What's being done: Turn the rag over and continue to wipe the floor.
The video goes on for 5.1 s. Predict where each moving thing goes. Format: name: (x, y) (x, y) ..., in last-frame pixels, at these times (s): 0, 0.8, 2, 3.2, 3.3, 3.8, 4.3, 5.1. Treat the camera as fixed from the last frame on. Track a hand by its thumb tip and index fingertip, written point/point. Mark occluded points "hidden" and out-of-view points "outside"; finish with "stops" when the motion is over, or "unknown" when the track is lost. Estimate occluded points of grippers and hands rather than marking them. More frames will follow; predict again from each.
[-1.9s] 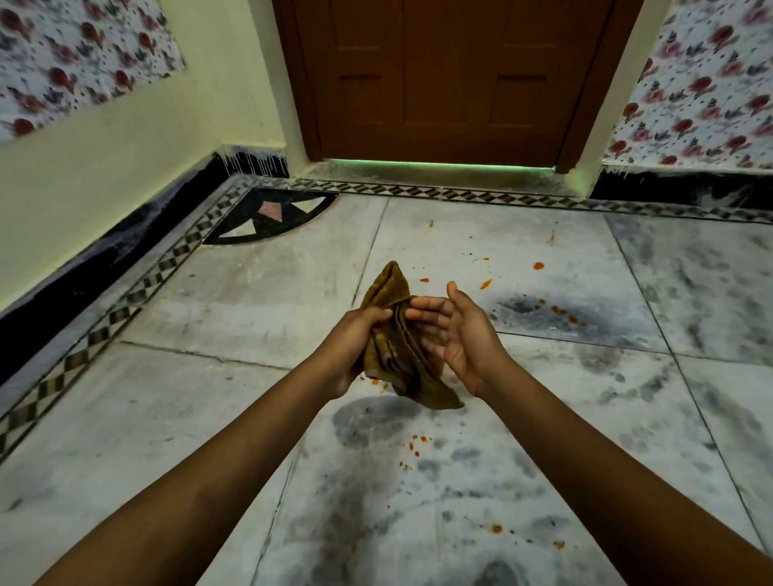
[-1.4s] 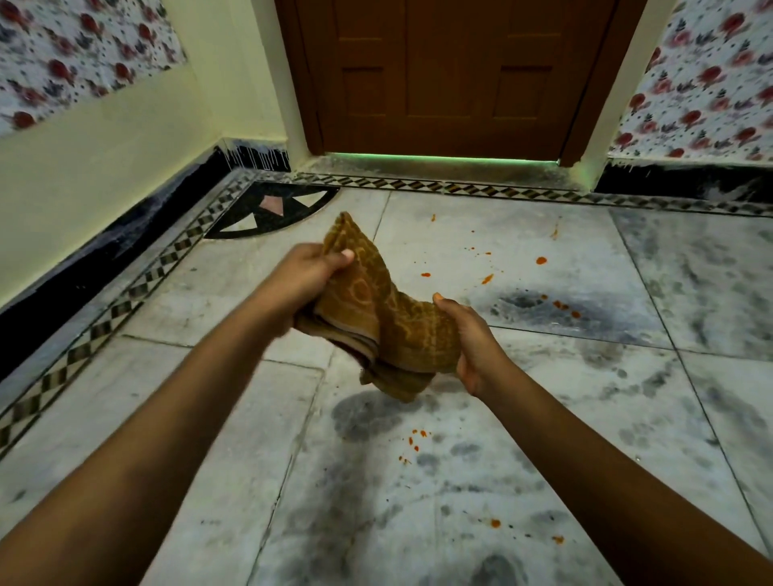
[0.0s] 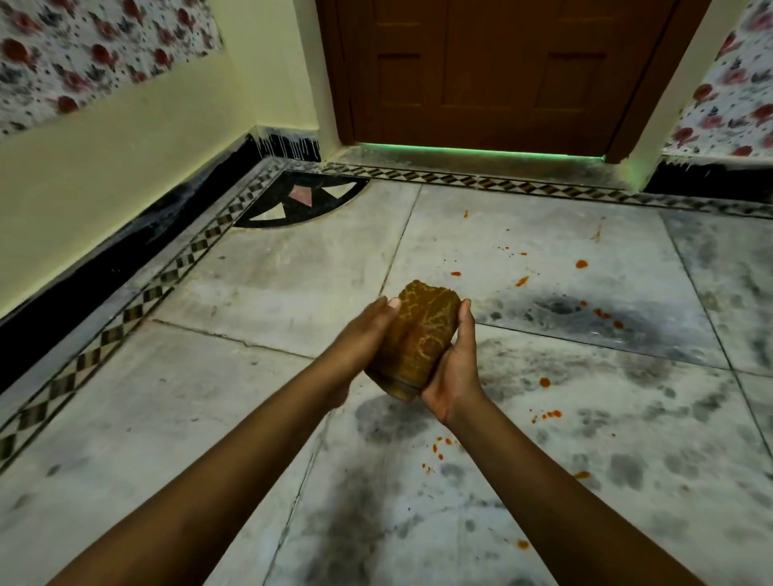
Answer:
brown patterned rag: (414, 338) (414, 263) (423, 253) (443, 235) (450, 249) (457, 225) (489, 227) (471, 226)
left hand: (398, 296)/(391, 293) (409, 266)/(406, 237) (439, 241)/(427, 227) (471, 234)/(460, 219) (470, 261)/(468, 238) (475, 226)/(474, 213) (510, 227)/(506, 215) (500, 225)/(493, 212)
right hand: (460, 301)/(402, 306) (494, 309)/(516, 301) (511, 301)/(538, 288) stops

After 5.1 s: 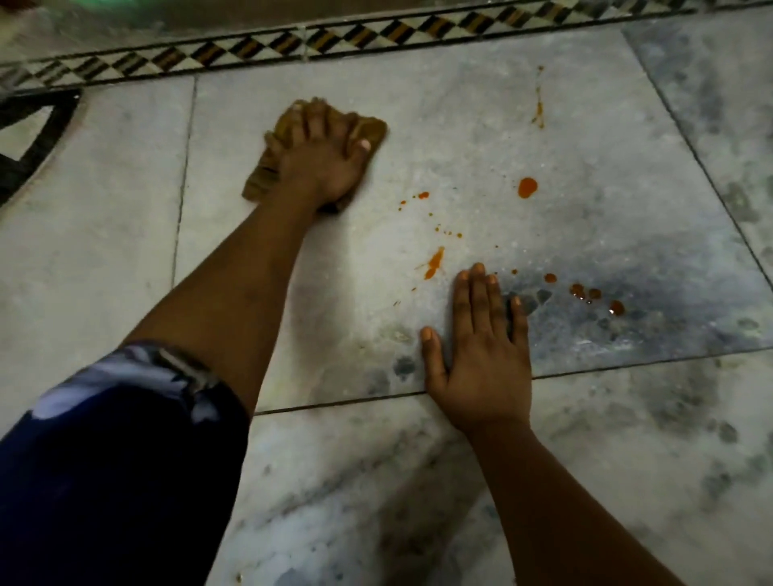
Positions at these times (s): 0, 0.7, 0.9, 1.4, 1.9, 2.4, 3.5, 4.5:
brown patterned rag: (314, 155) (396, 208) (350, 184) (336, 251) (387, 266) (410, 222) (583, 292) (520, 282)
left hand: (367, 139)/(349, 110) (442, 205)/(441, 166) (396, 171)/(392, 139) (397, 234)/(381, 199) (433, 238)/(408, 202) (447, 197)/(415, 166) (647, 310)/(667, 269) (576, 289)/(590, 246)
right hand: (431, 325)/(469, 274) (431, 325)/(469, 275) (431, 324)/(469, 271) (431, 321)/(474, 262) (651, 360)/(699, 300) (645, 352)/(699, 300) (652, 352)/(701, 298) (671, 345)/(704, 288)

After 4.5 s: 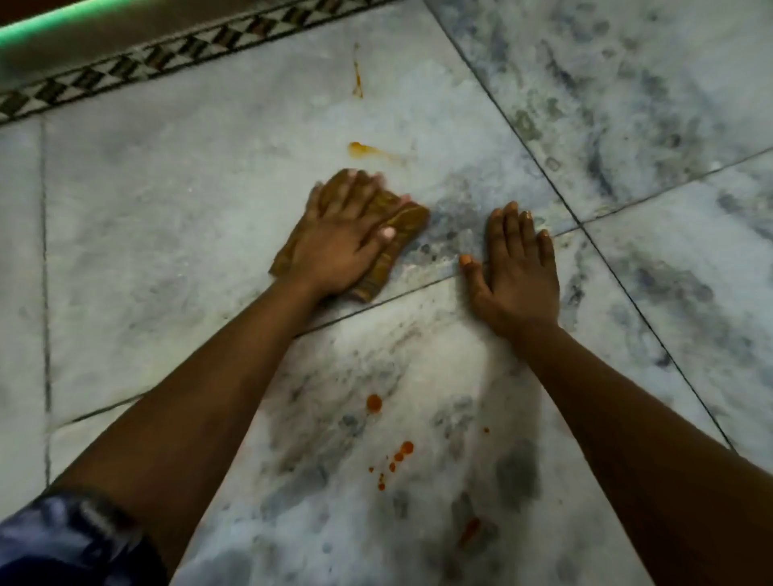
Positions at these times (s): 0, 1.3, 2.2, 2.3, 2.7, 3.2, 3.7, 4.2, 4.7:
brown patterned rag: (350, 233) (347, 117) (320, 66) (355, 67) (348, 61) (342, 61) (307, 102) (336, 190) (159, 402)
left hand: (391, 227)/(403, 190) (389, 100)/(376, 66) (347, 37)/(327, 30) (389, 43)/(366, 26) (387, 35)/(367, 23) (394, 42)/(371, 20) (346, 92)/(326, 64) (335, 169)/(340, 154) (150, 360)/(161, 344)
right hand: (466, 253)/(498, 204) (446, 209)/(476, 164) (445, 204)/(476, 163) (445, 202)/(476, 163) (445, 204)/(476, 163) (446, 204)/(476, 165) (446, 210)/(476, 166) (446, 211)/(477, 168) (418, 369)/(414, 308)

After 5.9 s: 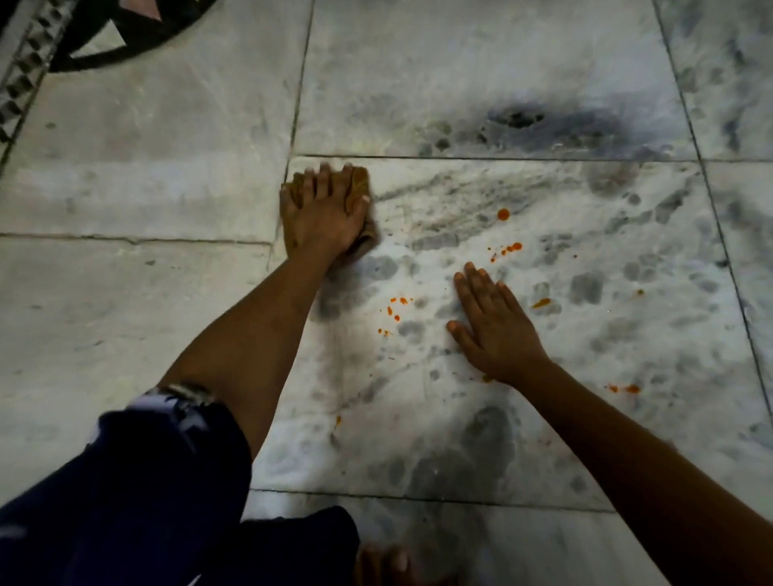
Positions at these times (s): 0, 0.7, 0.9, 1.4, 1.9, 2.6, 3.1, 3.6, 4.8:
brown patterned rag: (329, 213) (364, 206) (336, 259) (382, 323) (407, 299) (357, 311) (355, 350) (301, 350) (347, 457)
left hand: (361, 197)/(345, 166) (402, 197)/(392, 165) (370, 261)/(370, 228) (430, 327)/(431, 288) (452, 301)/(456, 263) (383, 321)/(391, 282) (405, 368)/(396, 311) (334, 352)/(323, 308) (396, 481)/(384, 416)
right hand: (452, 319)/(459, 272) (451, 318)/(461, 275) (448, 314)/(460, 277) (461, 348)/(477, 290) (452, 334)/(472, 297) (451, 354)/(470, 291) (447, 348)/(471, 295) (438, 355)/(455, 296) (426, 373)/(437, 306)

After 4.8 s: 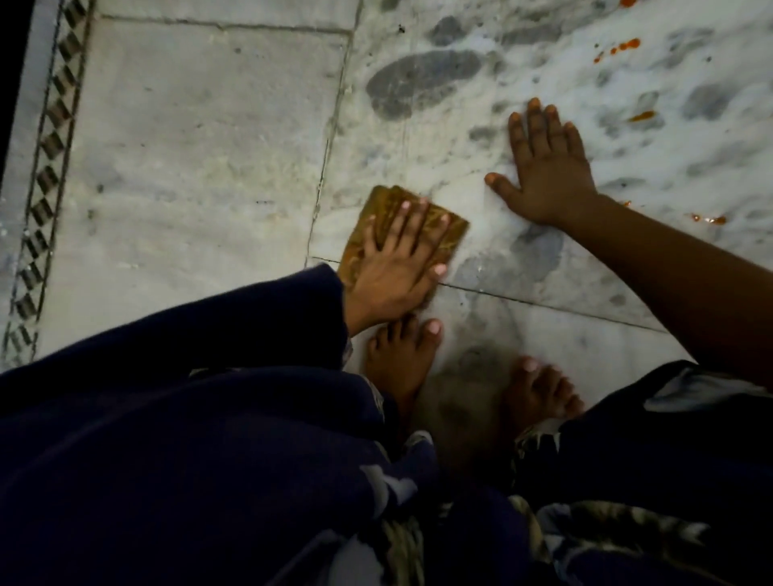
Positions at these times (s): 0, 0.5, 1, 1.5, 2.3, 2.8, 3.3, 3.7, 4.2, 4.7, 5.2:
brown patterned rag: (401, 242) (343, 211) (390, 115) (462, 31) (600, 32) (599, 47) (603, 95) outside outside (673, 20) (723, 63)
left hand: (442, 264)/(440, 215) (381, 220)/(375, 174) (427, 108)/(417, 64) (517, 23)/outside (651, 61)/(681, 21) (662, 61)/(683, 16) (664, 97)/(684, 52) outside outside (744, 14)/outside outside
right hand: (489, 177)/(516, 114) (491, 175)/(518, 114) (534, 163)/(561, 112) (644, 99)/(701, 49) (698, 79)/(738, 40) (739, 82)/(759, 58) outside outside outside outside outside

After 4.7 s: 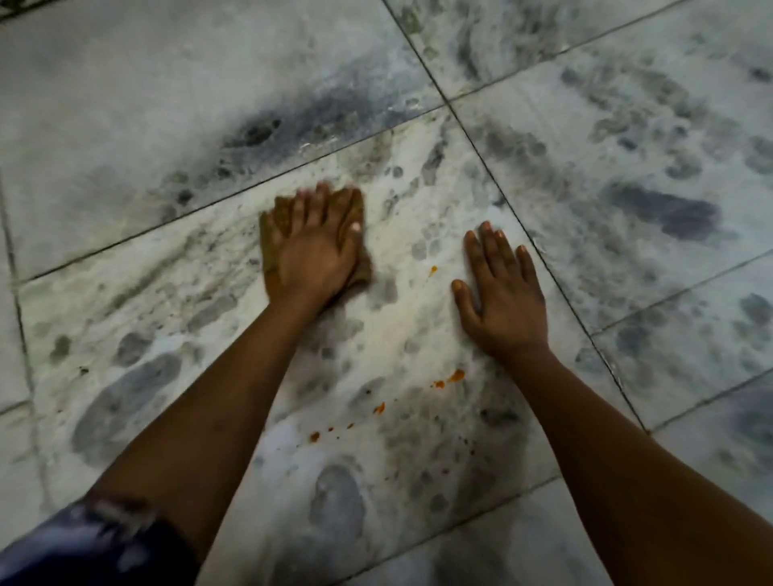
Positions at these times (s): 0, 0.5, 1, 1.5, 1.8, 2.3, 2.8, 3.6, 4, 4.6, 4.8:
brown patterned rag: (315, 245) (371, 257) (334, 281) (389, 390) (402, 343) (430, 358) (438, 403) (357, 327) (356, 405) (262, 373) (287, 414)
left hand: (356, 224)/(348, 187) (414, 247)/(421, 209) (374, 284)/(390, 245) (441, 398)/(451, 352) (461, 315)/(455, 271) (479, 350)/(468, 293) (484, 403)/(477, 345) (388, 313)/(372, 271) (385, 387)/(375, 341) (295, 361)/(270, 312) (337, 419)/(319, 362)
right hand: (458, 279)/(473, 233) (467, 274)/(483, 230) (466, 275)/(484, 231) (510, 360)/(524, 307) (533, 405)/(549, 354) (533, 405)/(551, 352) (533, 404)/(550, 353) (472, 382)/(489, 332) (469, 383)/(489, 329) (417, 402)/(419, 344) (416, 403)/(419, 344)

